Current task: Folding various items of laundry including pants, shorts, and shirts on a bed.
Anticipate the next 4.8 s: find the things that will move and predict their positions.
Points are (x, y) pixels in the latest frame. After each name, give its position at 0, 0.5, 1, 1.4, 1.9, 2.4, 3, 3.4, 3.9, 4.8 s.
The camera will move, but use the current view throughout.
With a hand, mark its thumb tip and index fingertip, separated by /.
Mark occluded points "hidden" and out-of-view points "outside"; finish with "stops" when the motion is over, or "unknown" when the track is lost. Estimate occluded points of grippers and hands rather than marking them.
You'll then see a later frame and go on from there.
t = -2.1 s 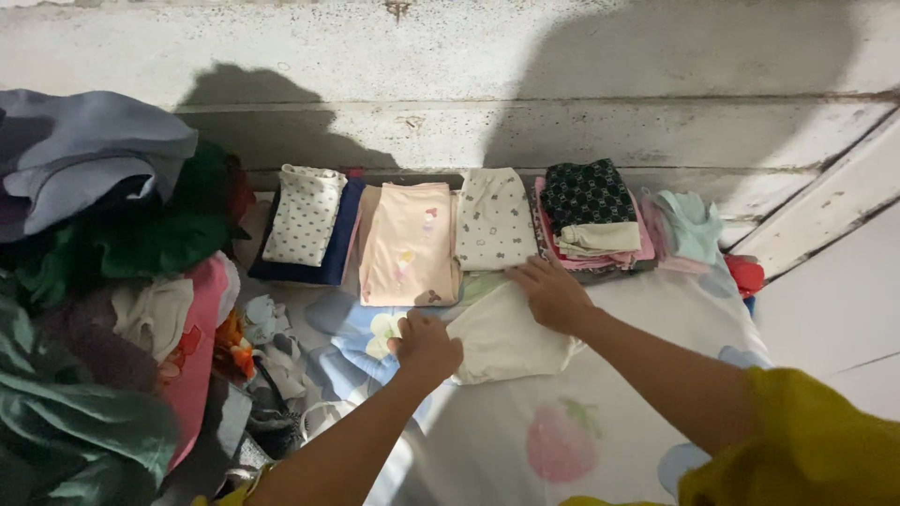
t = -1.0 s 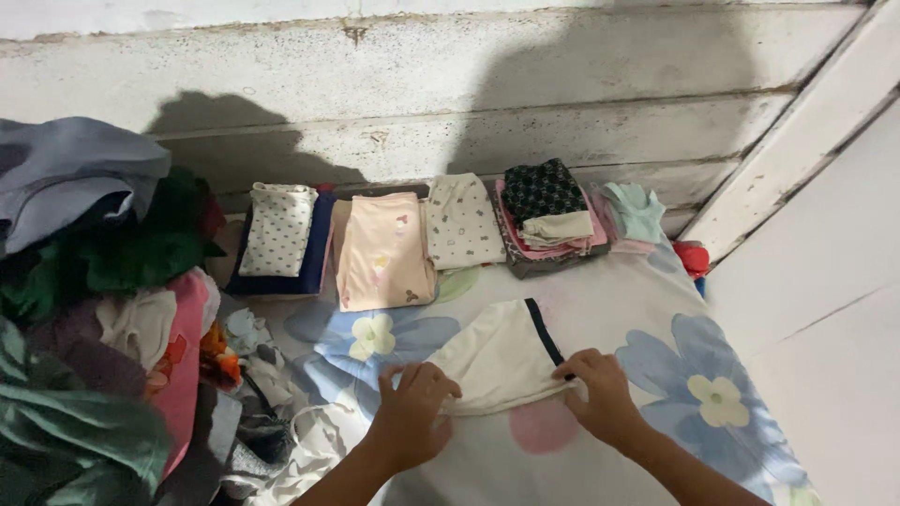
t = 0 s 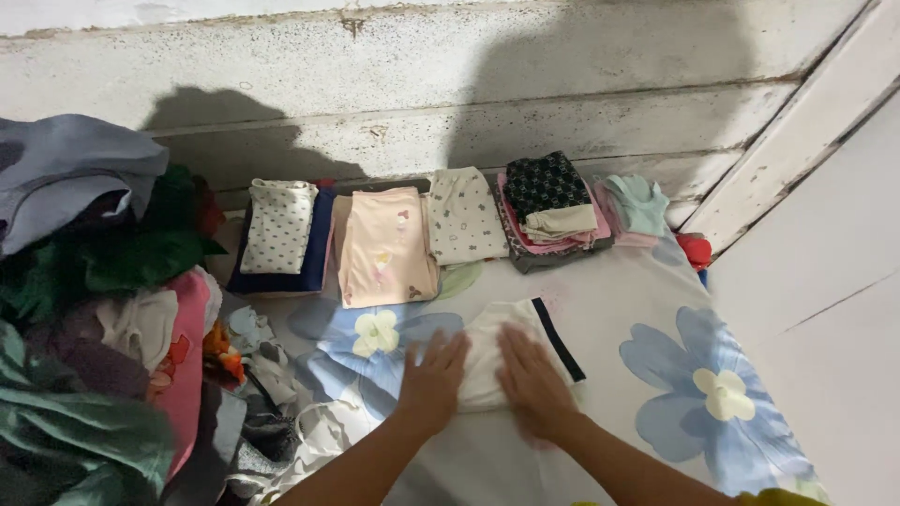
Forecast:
white shorts with black waistband: (503, 354) (495, 357) (487, 357) (509, 351) (501, 352) (500, 355) (491, 356) (503, 354) (522, 343) (518, 335)
left hand: (451, 377)/(463, 340) (435, 366)/(439, 338) (450, 362)/(457, 326) (460, 393)/(458, 350) (459, 403)/(441, 354) (460, 398)/(443, 352) (443, 377)/(412, 356) (447, 376)/(410, 391) (493, 328)/(482, 330) (479, 308)/(474, 305)
right hand: (502, 372)/(504, 337) (528, 388)/(535, 346) (527, 385)/(529, 347) (474, 413)/(471, 371) (478, 412)/(479, 368) (485, 357)/(488, 318) (504, 339)/(512, 302) (453, 409)/(454, 361) (509, 382)/(513, 356) (523, 366)/(557, 355)

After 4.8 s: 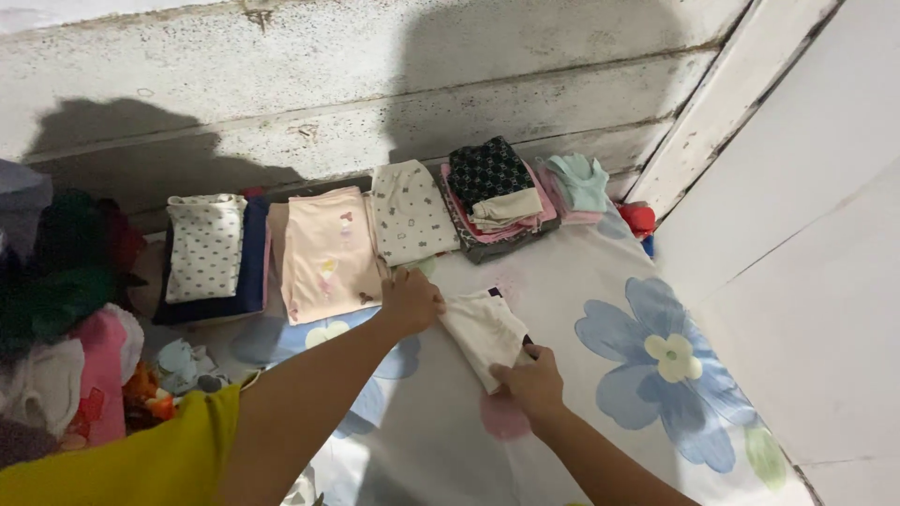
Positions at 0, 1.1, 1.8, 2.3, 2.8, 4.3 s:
white shorts with black waistband: (487, 335) (487, 339) (483, 338) (490, 335) (494, 331) (457, 293)
left hand: (445, 310)/(440, 307) (458, 336)/(457, 322) (485, 396)/(481, 384) (481, 396)/(482, 382) (446, 367)/(452, 362) (363, 275)/(434, 280)
right hand: (494, 369)/(528, 351) (487, 384)/(490, 335) (486, 360)/(475, 321) (473, 366)/(466, 324) (482, 377)/(487, 360) (506, 275)/(484, 276)

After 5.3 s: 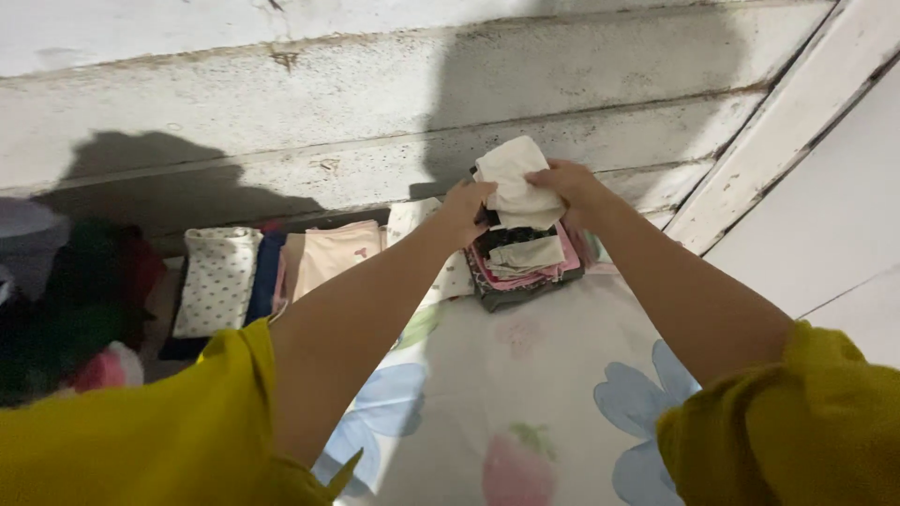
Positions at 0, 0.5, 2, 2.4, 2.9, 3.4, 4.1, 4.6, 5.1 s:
white shorts with black waistband: (519, 183) (519, 206) (521, 227) stops
pink T-shirt with cartoon print: (101, 371) (101, 371) (101, 371) (101, 371) (101, 371) (101, 371) (101, 371) (101, 371) (122, 477)
left hand: (490, 188)/(466, 186) (502, 219)/(472, 188) (494, 318)/(491, 269) (490, 434)/(465, 373) outside outside unknown
right hand: (528, 175)/(522, 168) (541, 203)/(550, 180) (542, 291)/(549, 252) (525, 388)/(529, 334) outside/(316, 495) outside unknown

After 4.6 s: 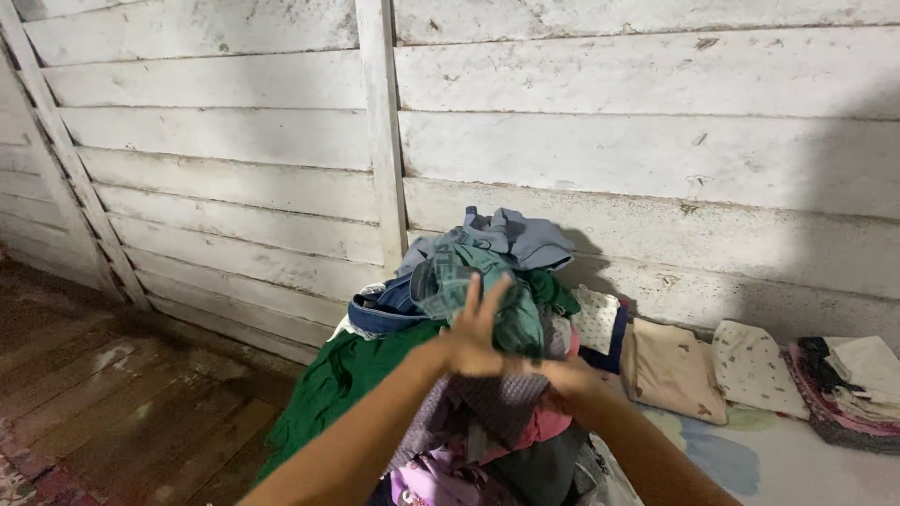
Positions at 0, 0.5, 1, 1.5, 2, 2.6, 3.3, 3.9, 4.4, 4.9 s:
pink T-shirt with cartoon print: (541, 422) (534, 411) (563, 384) (628, 274) (573, 284) (566, 336) (777, 411) outside (837, 434) (837, 353)
sage green garment: (478, 292) (456, 296) stops
mauve knitted garment: (485, 401) (452, 351) (462, 362) (462, 351) (451, 376) stops
left hand: (527, 364)/(500, 263) (457, 312)/(446, 282) (517, 359)/(475, 297) (513, 346)/(489, 295) (526, 252)/(531, 272) (594, 275)/(610, 294) (808, 338)/(815, 336) outside (856, 254)/(822, 276) (799, 247)/(802, 274)
right hand: (525, 364)/(522, 370) (531, 332)/(532, 339) (561, 341)/(555, 348) (668, 214)/(637, 195) (588, 240)/(569, 238) (693, 265)/(660, 260) outside/(874, 368) outside outside outside

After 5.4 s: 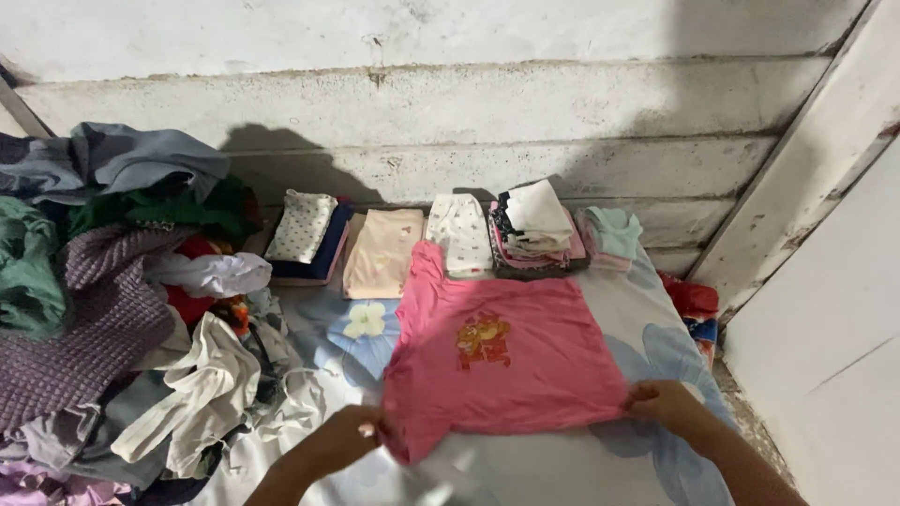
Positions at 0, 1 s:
left hand: (381, 434)/(390, 431) (407, 463)/(409, 447)
right hand: (627, 403)/(622, 405) (650, 422)/(655, 421)

